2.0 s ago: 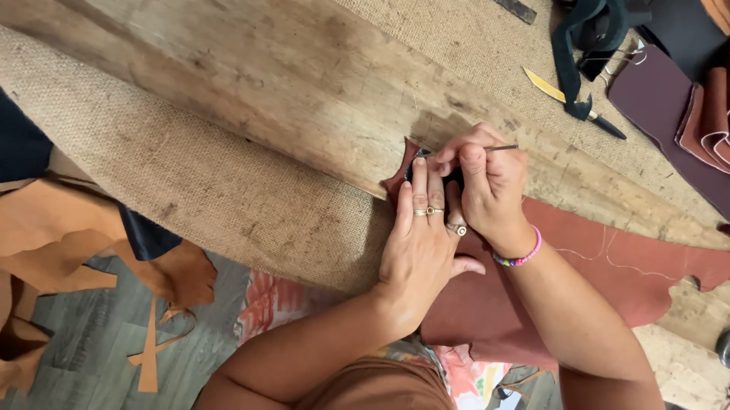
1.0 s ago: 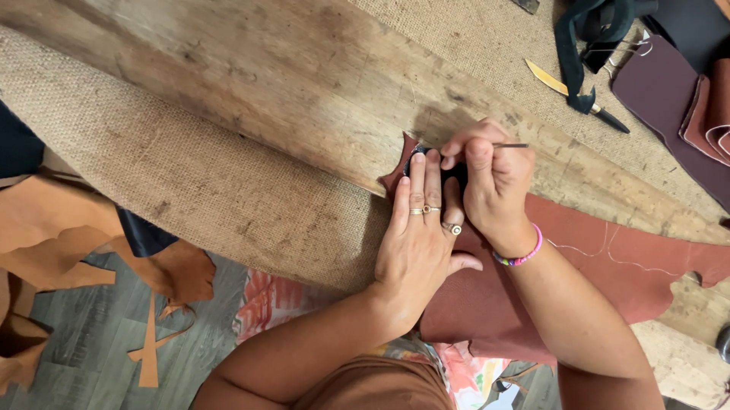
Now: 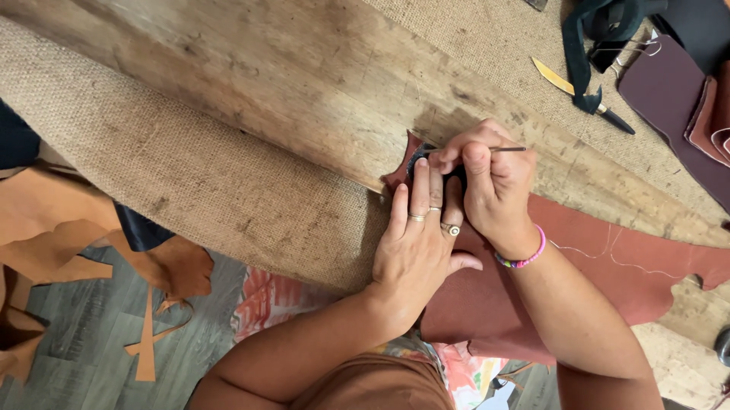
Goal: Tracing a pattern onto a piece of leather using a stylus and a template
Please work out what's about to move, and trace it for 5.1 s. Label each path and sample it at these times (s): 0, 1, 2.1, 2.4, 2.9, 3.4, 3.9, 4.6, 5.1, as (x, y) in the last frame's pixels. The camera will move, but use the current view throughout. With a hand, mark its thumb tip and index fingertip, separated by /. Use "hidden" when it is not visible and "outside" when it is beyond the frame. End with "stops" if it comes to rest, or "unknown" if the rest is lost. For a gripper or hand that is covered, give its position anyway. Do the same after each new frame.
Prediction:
thin metal stylus: (477, 150) (464, 162) (527, 129) (634, 162) (531, 233) (609, 240) (583, 232) (582, 244) (581, 238)
left hand: (479, 264)/(453, 176) (473, 263)/(453, 177) (461, 265)/(466, 191) (455, 265)/(475, 191) (466, 259)/(485, 201) (465, 265)/(501, 203) (462, 267)/(511, 213) (454, 272)/(507, 213) (452, 273)/(508, 213)
right hand: (474, 147)/(444, 163) (465, 162)/(437, 180) (530, 124)/(494, 123) (644, 190)/(616, 171) (525, 249)/(518, 223) (621, 243)/(585, 222) (586, 232)/(561, 222) (584, 242)/(549, 240) (584, 236)/(557, 228)

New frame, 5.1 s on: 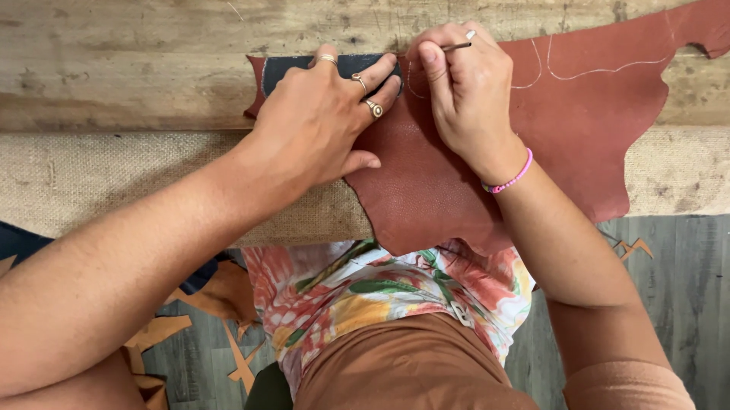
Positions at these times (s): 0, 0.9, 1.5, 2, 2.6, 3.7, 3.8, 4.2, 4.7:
thin metal stylus: (439, 50) (444, 71) (440, 70) (449, 57) (426, 86) (421, 76) (422, 76) (422, 76) (450, 60)
left hand: (377, 169)/(396, 78) (374, 167)/(398, 78) (366, 168)/(400, 77) (368, 168)/(399, 76) (319, 78)/(336, 96) (323, 76)/(317, 80) (324, 82)/(320, 81) (337, 82)/(334, 85) (352, 89)/(358, 88)
right hand: (429, 43)/(420, 56) (434, 65)/(423, 86) (432, 65)/(423, 89) (437, 52)/(420, 61) (413, 77)/(405, 77) (411, 79)/(403, 81) (409, 79)/(403, 82) (412, 79)/(404, 83) (440, 58)/(418, 65)

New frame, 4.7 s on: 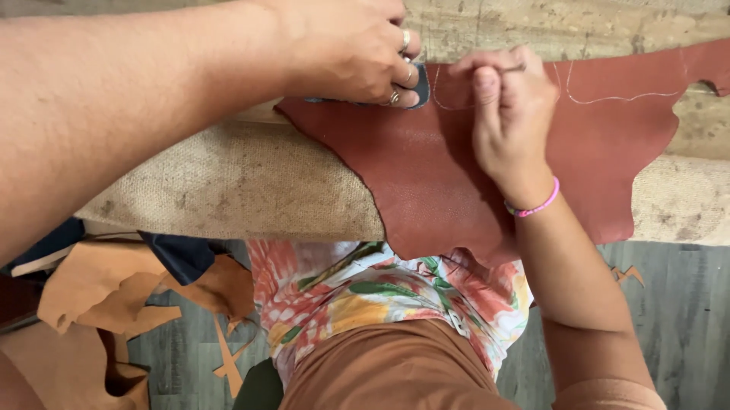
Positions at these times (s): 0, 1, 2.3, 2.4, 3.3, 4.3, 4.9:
thin metal stylus: (488, 71) (459, 85) (446, 85) (449, 84) (318, 105) (333, 106) (336, 105)
left hand: (381, 92)/(387, 91) (385, 100)/(417, 106) (385, 105)/(419, 109) (386, 104)/(419, 107) (331, 117)/(418, 106) (356, 113)/(402, 97) (353, 117)/(396, 97)
right hand: (481, 68)/(454, 73) (459, 80)/(448, 94) (439, 84)/(431, 97) (438, 82)/(427, 94) (322, 110)/(314, 104) (328, 107)/(326, 110) (332, 107)/(329, 112)

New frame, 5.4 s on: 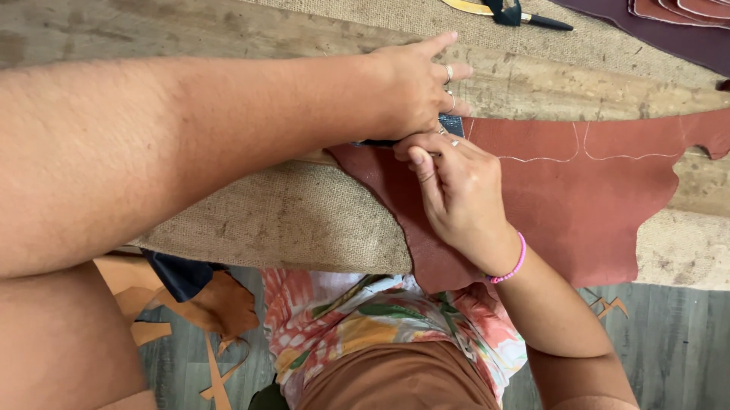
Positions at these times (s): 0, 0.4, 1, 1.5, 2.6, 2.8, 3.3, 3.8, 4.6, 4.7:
thin metal stylus: (419, 151) (405, 152) (436, 151) (427, 148) (445, 145) (440, 144) (419, 149) (492, 139) (486, 144) (482, 144)
left hand: (412, 157)/(438, 137) (399, 155)/(433, 141) (417, 151)/(442, 138) (414, 158)/(446, 137) (416, 142)/(437, 133) (416, 142)/(442, 132) (414, 151)/(435, 137) (412, 142)/(449, 151) stops
right hand: (415, 151)/(404, 155) (401, 156)/(392, 154) (433, 150)/(420, 155) (423, 147)/(412, 151) (441, 143)/(428, 152) (437, 143)/(424, 150) (415, 150)/(402, 152) (505, 127)/(480, 141) (495, 133)/(479, 147) (490, 134)/(475, 147)

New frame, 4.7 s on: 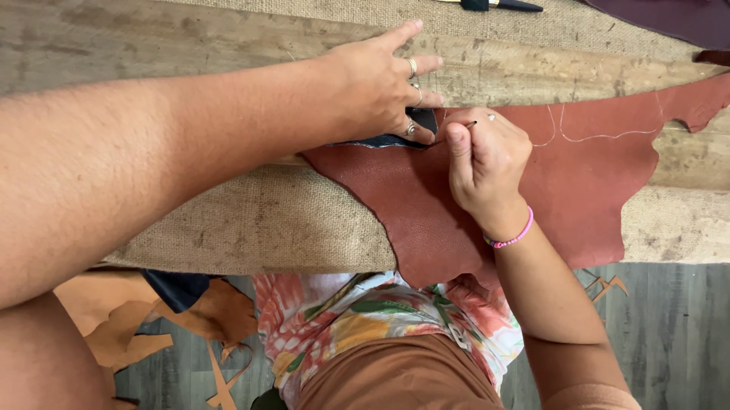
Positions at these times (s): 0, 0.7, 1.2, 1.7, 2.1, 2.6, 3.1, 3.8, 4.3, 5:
thin metal stylus: (452, 136) (445, 133) (444, 135) (446, 134) (437, 133) (426, 132) (414, 134) (419, 131) (406, 135) (407, 136)
left hand: (389, 140)/(426, 145) (388, 141)/(422, 143) (388, 141)/(418, 143) (383, 137)/(424, 144) (383, 139)/(411, 139) (387, 138)/(413, 138) (393, 137)/(419, 128) (389, 140)/(414, 136) (401, 135)/(438, 116) (398, 136)/(435, 120)
right hand: (457, 125)/(446, 139) (446, 123)/(434, 138) (445, 123)/(433, 144) (446, 124)/(435, 142) (436, 122)/(425, 142) (425, 121)/(415, 140) (415, 124)/(408, 139) (419, 121)/(412, 140) (405, 127)/(397, 141) (405, 130)/(394, 142)

